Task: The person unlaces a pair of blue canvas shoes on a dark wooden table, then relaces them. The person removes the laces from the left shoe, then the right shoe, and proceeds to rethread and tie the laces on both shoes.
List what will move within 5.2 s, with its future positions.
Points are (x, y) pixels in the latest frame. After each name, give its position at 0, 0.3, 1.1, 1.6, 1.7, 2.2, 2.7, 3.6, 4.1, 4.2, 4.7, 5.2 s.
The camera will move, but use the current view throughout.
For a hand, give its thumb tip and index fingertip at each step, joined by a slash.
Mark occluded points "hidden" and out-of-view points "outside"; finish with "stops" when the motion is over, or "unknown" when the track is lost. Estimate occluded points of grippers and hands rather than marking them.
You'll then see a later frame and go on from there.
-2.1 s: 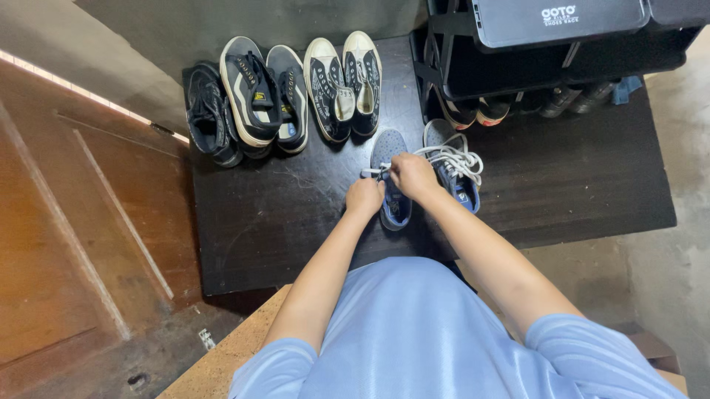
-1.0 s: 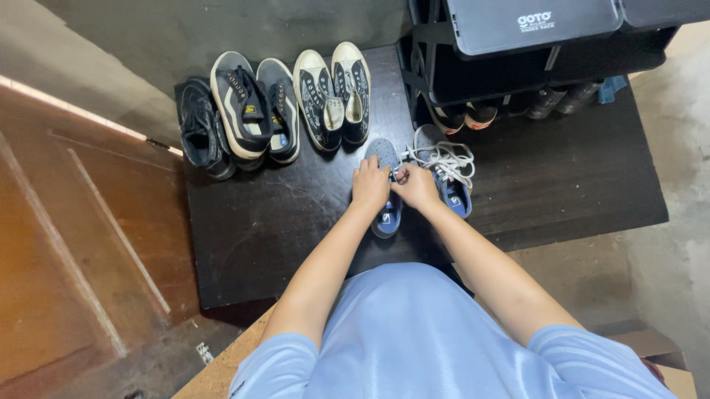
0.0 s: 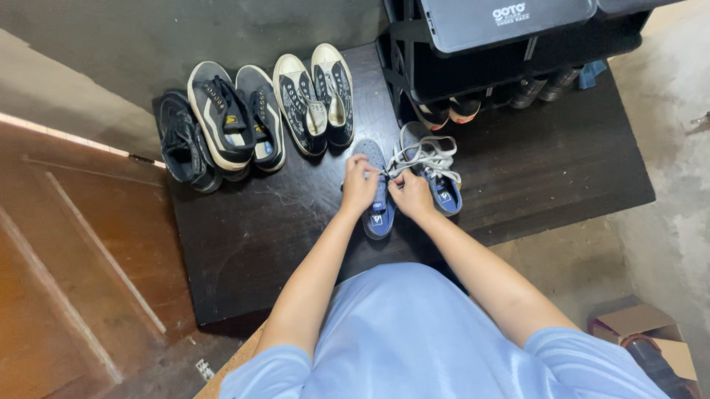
white shoelace: (385, 173) (383, 175) (386, 169) (361, 172) (357, 175) (353, 179) (334, 175) (360, 173) (366, 164) (357, 166) (381, 169) (372, 173)
left hand: (375, 172)/(375, 170) (361, 178)/(352, 162) (382, 181)/(377, 172) (327, 158)/(333, 167) (321, 167)/(318, 172) (352, 184)/(346, 172) (301, 174)/(301, 175) (359, 174)/(354, 171) (354, 159)/(350, 161) (347, 164)/(339, 163) (376, 166)/(373, 164) (376, 175)/(373, 165)
right hand: (390, 183)/(397, 184) (390, 184)/(398, 184) (384, 188)/(392, 187) (390, 184)/(398, 183) (389, 185)/(396, 180) (367, 189)/(368, 178) (366, 187)/(368, 180) (380, 181)/(389, 166) (388, 174)/(399, 180) (388, 174)/(398, 180) (388, 178)/(394, 181) (386, 180)/(393, 182)

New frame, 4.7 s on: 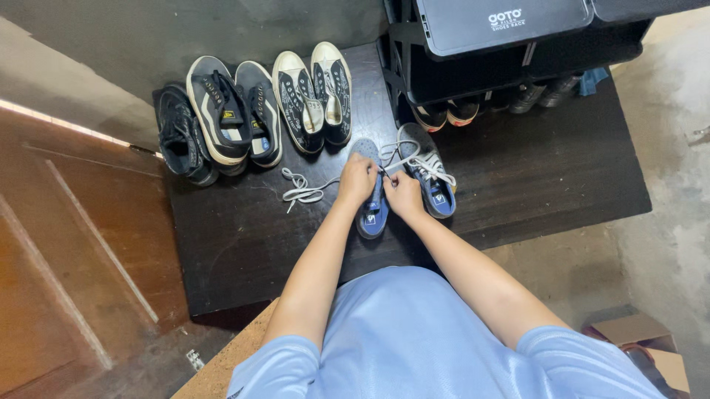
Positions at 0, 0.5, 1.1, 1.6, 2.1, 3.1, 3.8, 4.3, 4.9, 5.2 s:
white shoelace: (378, 170) (370, 173) (319, 194) (369, 161) (355, 174) (352, 176) (355, 172) (351, 193) (345, 184) (344, 162)
blue canvas shoe: (372, 192) (372, 192) (369, 191) (366, 195) (366, 195) (362, 193) (362, 195) (362, 194) (359, 199) (359, 199)
left hand: (374, 166)/(370, 165) (373, 176)/(370, 166) (368, 179)/(359, 175) (359, 139)/(362, 142) (350, 183)/(346, 177) (349, 178)/(347, 178) (356, 168)/(347, 159) (354, 174)/(354, 188) (356, 164)/(350, 161) (357, 170)/(359, 153)
right hand: (385, 179)/(392, 183) (383, 181)/(390, 183) (383, 181)/(391, 183) (360, 183)/(363, 156) (394, 128)/(401, 114) (355, 202)/(360, 178) (356, 195)/(362, 163) (362, 187)/(367, 163) (377, 162)/(371, 154) (353, 181)/(349, 139)

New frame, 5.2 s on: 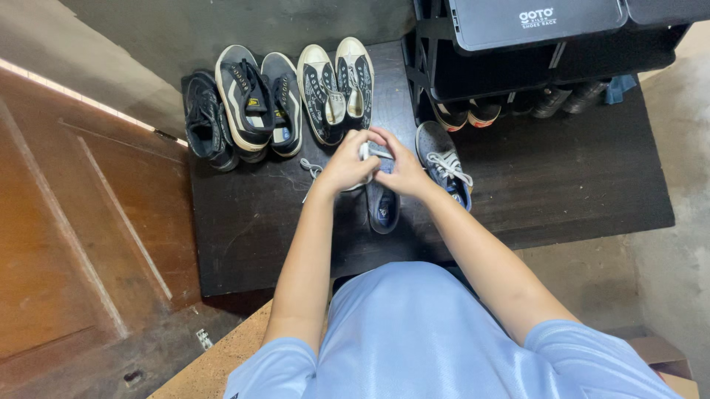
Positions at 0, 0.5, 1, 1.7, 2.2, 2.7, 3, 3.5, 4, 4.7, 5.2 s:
white shoelace: (366, 153) (367, 158) (369, 154) (371, 149) (379, 166) (369, 155) (351, 144) (383, 169) (378, 166) (367, 183) (326, 188)
left hand: (378, 161)/(381, 144) (362, 135)/(373, 130) (337, 161)/(325, 160) (358, 156)/(357, 152) (381, 178)/(377, 160) (355, 160)/(351, 158) (312, 153)/(308, 151) (397, 173)/(393, 155) (365, 167)/(364, 167) (370, 174)/(360, 153) (392, 170)/(391, 160)
right hand: (373, 172)/(373, 130) (359, 183)/(359, 181) (406, 149)/(414, 158) (398, 148)/(402, 156) (381, 167)/(387, 171) (388, 152)/(396, 165) (404, 137)/(412, 155) (391, 161)/(399, 174) (394, 164)/(400, 176) (388, 172)/(393, 185) (398, 166)/(394, 166)

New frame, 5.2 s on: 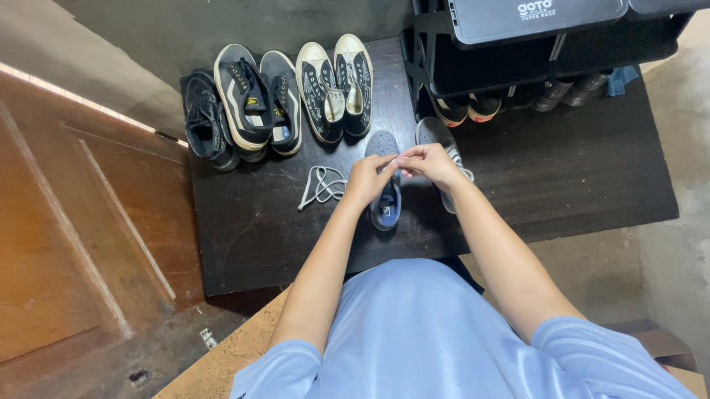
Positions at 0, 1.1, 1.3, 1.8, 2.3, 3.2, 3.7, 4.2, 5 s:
white shoelace: (330, 185) (328, 183) (328, 184) (329, 183) (329, 183) (390, 161) (391, 148) (387, 144) (362, 150)
left hand: (395, 167)/(394, 156) (396, 164)/(391, 155) (399, 166)/(395, 151) (397, 163)/(397, 156) (396, 162)/(395, 156) (393, 163)/(392, 158) (374, 156)/(369, 154) (384, 144)/(381, 148) (347, 140)/(353, 136)
right hand: (401, 162)/(398, 162) (402, 160)/(397, 156) (403, 159)/(399, 155) (407, 159)/(402, 154) (406, 161)/(401, 152) (404, 176)/(397, 134) (424, 140)/(413, 135) (389, 148)/(375, 138) (375, 158)/(373, 174)

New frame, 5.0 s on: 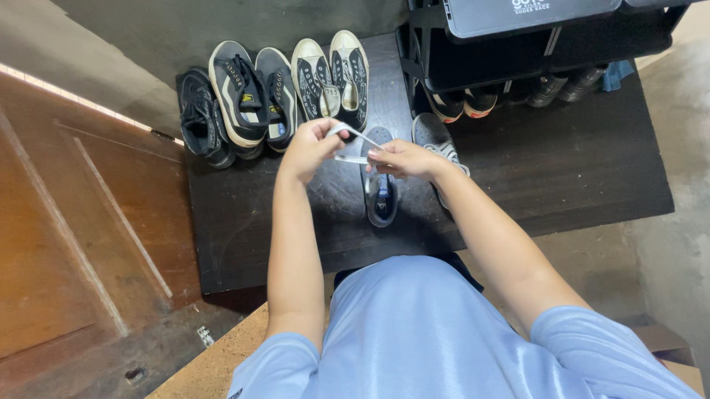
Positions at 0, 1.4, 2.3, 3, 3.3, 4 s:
white shoelace: (357, 147) (351, 150) (346, 151) (369, 137) (400, 163) (401, 159)
left hand: (342, 138)/(347, 133) (327, 131)/(326, 120) (303, 129)/(306, 122) (323, 139)/(303, 127) (397, 183)/(383, 160) (395, 171)/(392, 166)
right hand: (370, 156)/(368, 172) (372, 156)/(382, 169) (373, 158)/(384, 169) (390, 134)/(400, 149) (420, 110)/(419, 131) (441, 113)/(436, 132)

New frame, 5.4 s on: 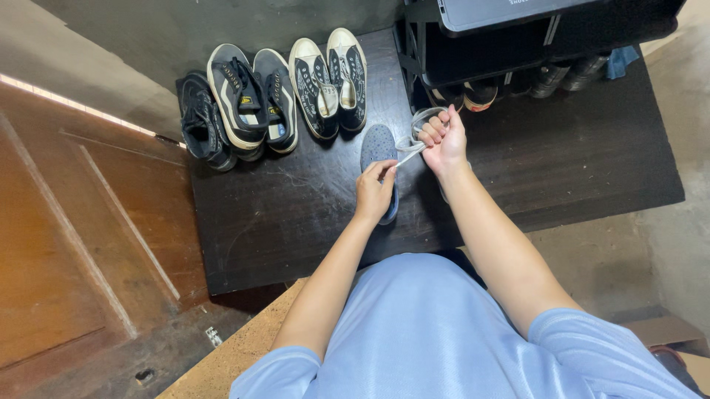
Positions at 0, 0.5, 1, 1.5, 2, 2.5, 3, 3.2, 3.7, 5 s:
white shoelace: (413, 147) (411, 147) (412, 149) (399, 160) (368, 161) (363, 157) (360, 156) (360, 159) hidden (366, 163)
left hand: (393, 168)/(394, 162) (396, 166)/(397, 162) (377, 163)/(381, 160) (359, 162)/(362, 162) (339, 160)/(343, 161) (334, 154)/(339, 152) (329, 157)/(333, 154) (332, 162)/(335, 158) (387, 168)/(391, 140) (356, 129)/(373, 147)
right hand: (454, 105)/(447, 119) (448, 104)/(445, 123) (468, 105)/(460, 122) (430, 126)/(451, 105) (377, 181)/(378, 147) (372, 169)/(375, 168) (388, 157)/(391, 166) (388, 157)/(390, 165) (379, 165)/(380, 166) (378, 170)/(365, 171)

